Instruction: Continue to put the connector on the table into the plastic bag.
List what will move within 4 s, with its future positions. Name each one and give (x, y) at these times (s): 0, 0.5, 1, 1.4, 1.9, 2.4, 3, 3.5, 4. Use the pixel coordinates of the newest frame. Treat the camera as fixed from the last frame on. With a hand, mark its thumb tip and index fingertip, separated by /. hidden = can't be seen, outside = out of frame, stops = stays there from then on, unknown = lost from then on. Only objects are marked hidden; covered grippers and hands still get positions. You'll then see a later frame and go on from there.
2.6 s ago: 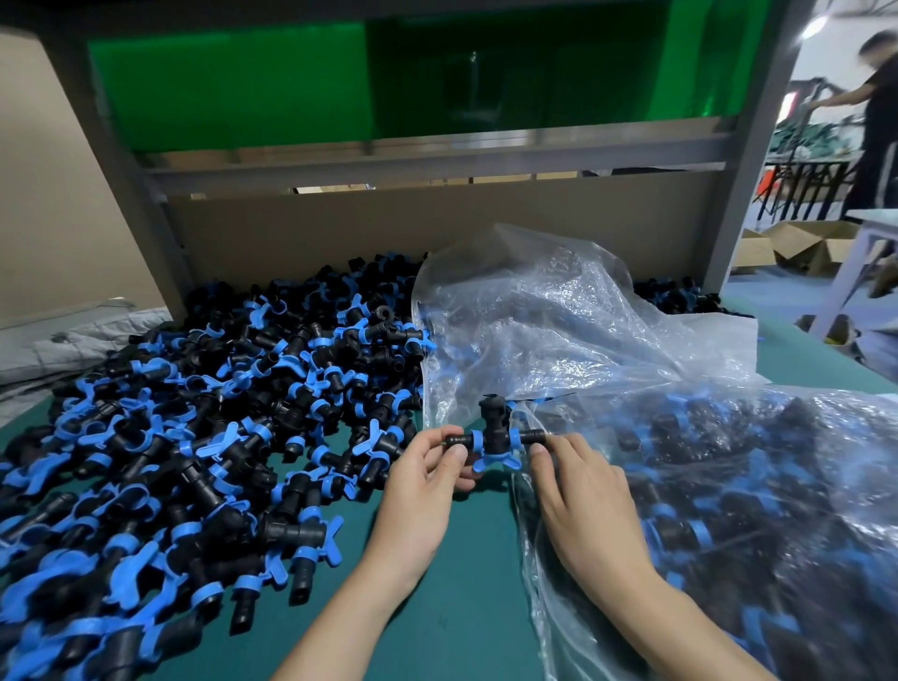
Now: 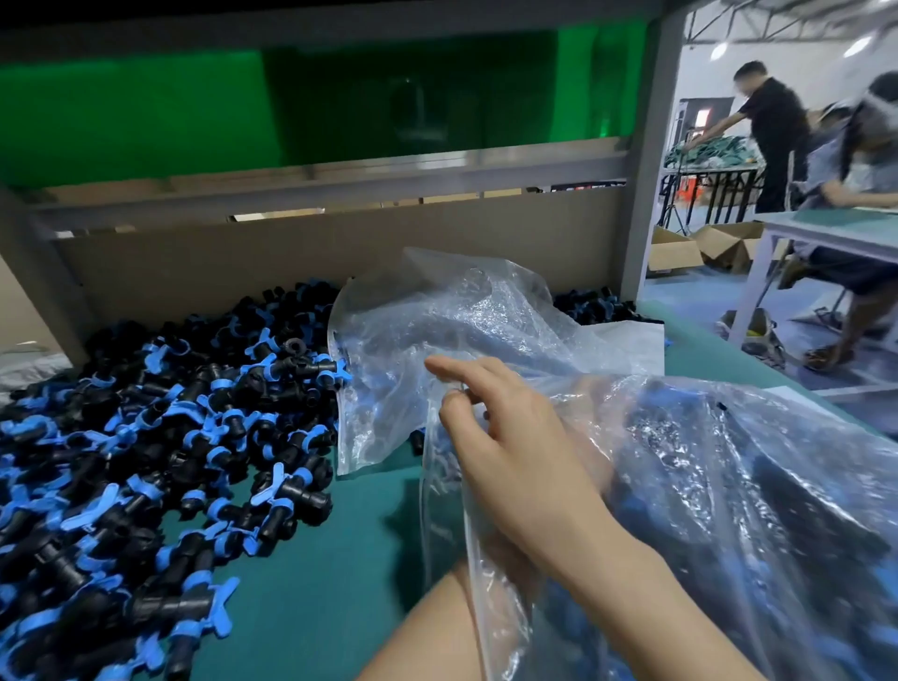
clear plastic bag of connectors: (673, 520) (631, 541) (616, 538) stops
black and blue tee connector: (290, 493) (290, 493) (294, 476) (393, 475) (394, 480) stops
right hand: (453, 395)/(421, 360) (422, 464)/(405, 430) (441, 510)/(427, 486) (437, 505)/(434, 481) (429, 488)/(429, 487) (430, 489)/(433, 486) (431, 485)/(431, 496) (435, 494)/(439, 498) (440, 499)/(442, 500)

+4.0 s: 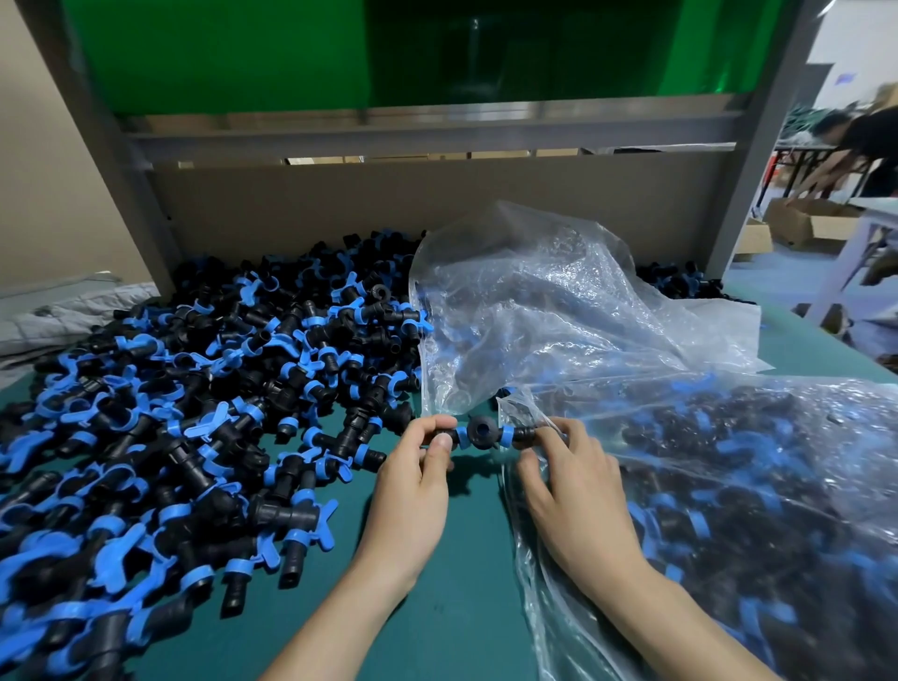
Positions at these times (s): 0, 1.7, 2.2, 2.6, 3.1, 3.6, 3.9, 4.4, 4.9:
clear plastic bag of connectors: (716, 514) (822, 521) (841, 521) (767, 505) (714, 501) stops
black and blue tee connector: (347, 442) (347, 442) (347, 442) (347, 442) (345, 430) (375, 454) (394, 469) (389, 446) (485, 437)
left hand: (443, 436)/(461, 428) (593, 406)/(632, 419) unknown
right hand: (530, 454)/(529, 456) (601, 362)/(564, 292) (607, 355)/(565, 287) (571, 401)/(520, 360) (549, 483)/(535, 436) (544, 474)/(540, 443) (544, 473)/(540, 442) (541, 465)/(538, 438) (528, 458)/(542, 445)

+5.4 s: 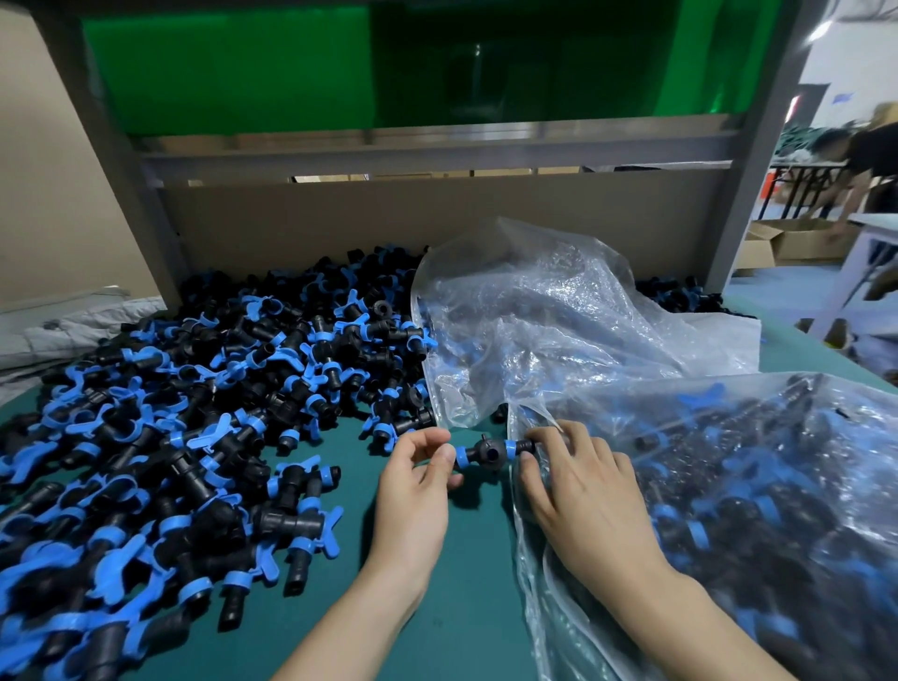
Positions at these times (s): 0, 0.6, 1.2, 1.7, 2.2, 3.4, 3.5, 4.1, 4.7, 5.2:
clear plastic bag of connectors: (718, 517) (718, 517) (718, 517) (718, 517) (718, 517) (802, 491) (802, 495) (731, 518) stops
black and blue tee connector: (400, 427) (400, 427) (400, 427) (400, 427) (400, 427) (400, 427) (400, 427) (401, 438) (476, 416) (498, 446)
right hand: (529, 457)/(533, 445) (532, 455)/(544, 460) (535, 449)/(542, 468) (532, 449)/(535, 450) (564, 470)/(536, 412) (586, 352)/(562, 318) (586, 359)/(555, 323) (557, 455)/(526, 425) (538, 449)/(527, 428) (536, 454)/(526, 438)

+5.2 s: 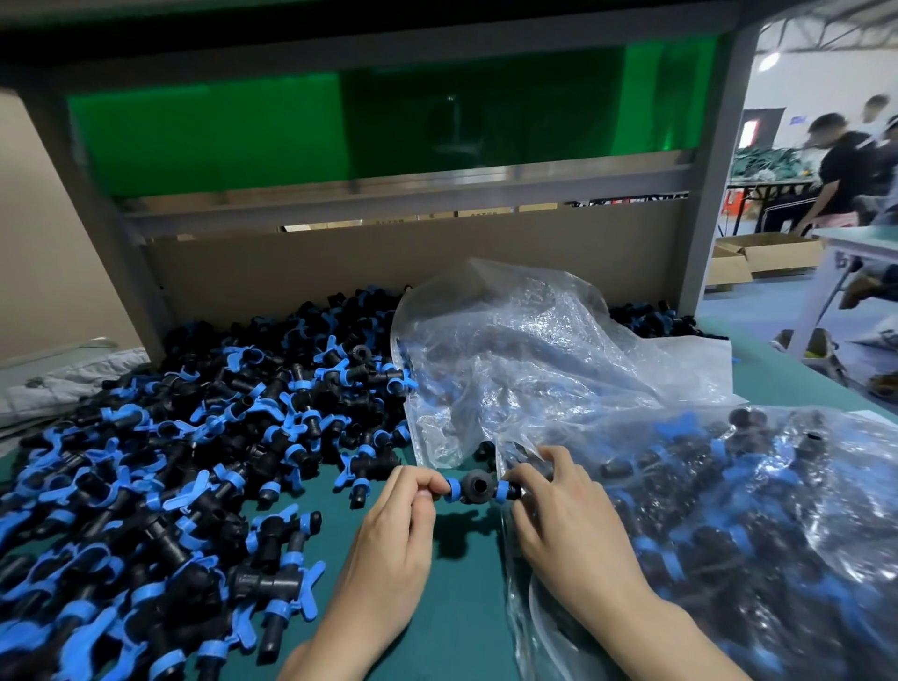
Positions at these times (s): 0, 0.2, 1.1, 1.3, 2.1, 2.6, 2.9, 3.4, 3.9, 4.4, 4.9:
clear plastic bag of connectors: (713, 543) (713, 543) (713, 543) (713, 543) (713, 543) (713, 543) (713, 543) (713, 543) (713, 543) (741, 544) hidden
black and blue tee connector: (477, 487) (478, 487) (481, 485) (481, 488) (479, 491) (479, 487) (478, 488) (478, 483) (479, 487) (538, 489) hidden
left hand: (424, 492)/(451, 500) (426, 494)/(453, 499) (445, 503)/(453, 495) (443, 503)/(453, 496) (447, 505)/(451, 497) (447, 505)/(453, 498) (445, 504)/(452, 498) (445, 500)/(454, 487) (443, 497)/(453, 495) (505, 500)/(515, 487) unknown
right hand: (515, 492)/(506, 476) (516, 490)/(505, 475) (522, 487)/(513, 475) (522, 488)/(514, 475) (523, 487)/(515, 473) (523, 486)/(515, 473) (524, 487)/(514, 473) (522, 485)/(515, 472) (524, 484)/(513, 470) (549, 416)/(536, 382) unknown

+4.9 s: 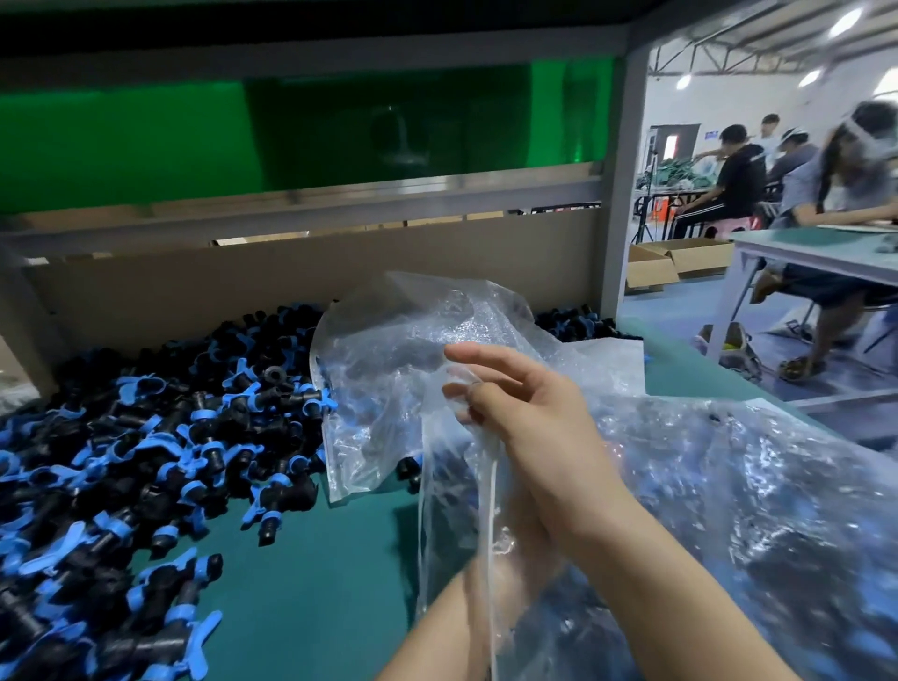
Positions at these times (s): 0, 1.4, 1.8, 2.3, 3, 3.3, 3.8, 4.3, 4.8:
black and blue tee connector: (282, 500) (282, 500) (279, 499) (378, 500) (377, 508) (377, 510) (374, 502) (378, 506) (416, 514)

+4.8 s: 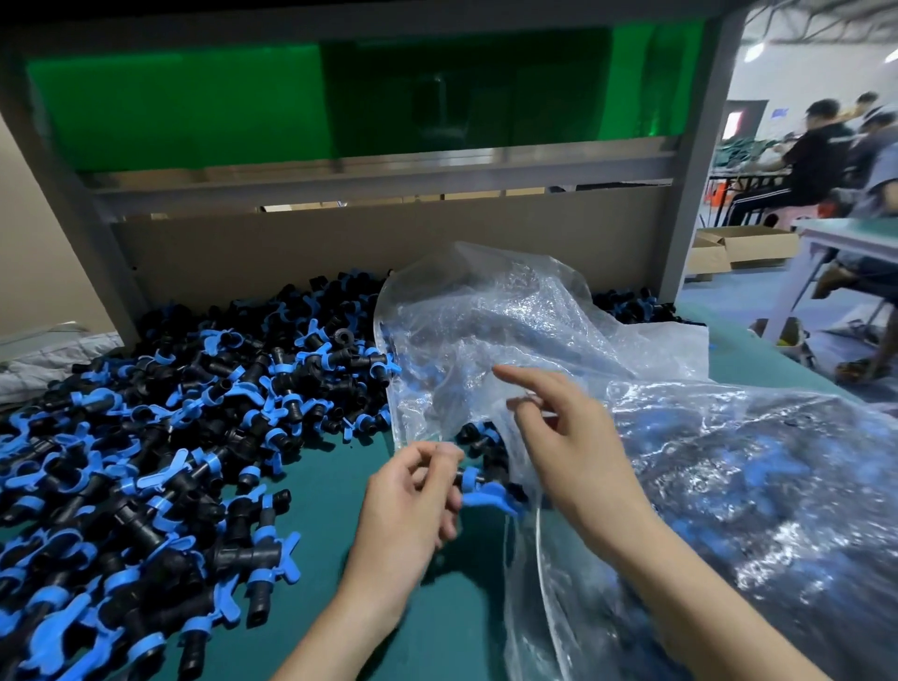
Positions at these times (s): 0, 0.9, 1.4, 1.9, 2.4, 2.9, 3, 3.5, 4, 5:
clear plastic bag of connectors: (716, 524) (753, 524) (762, 518) (725, 528) (682, 523) stops
black and blue tee connector: hidden hidden hidden hidden (372, 372) (372, 372) (372, 372) (404, 400) (431, 464) (440, 463)
left hand: (450, 449)/(460, 469) (536, 499)/(553, 502) unknown
right hand: (521, 399)/(487, 365) (537, 374)/(502, 335) (545, 373)/(502, 339) (509, 428)/(462, 402) (503, 494)/(472, 469) (494, 483)/(472, 465) (493, 483)/(473, 466) (489, 481)/(471, 466) (487, 480)/(474, 470) (480, 472)/(482, 459)

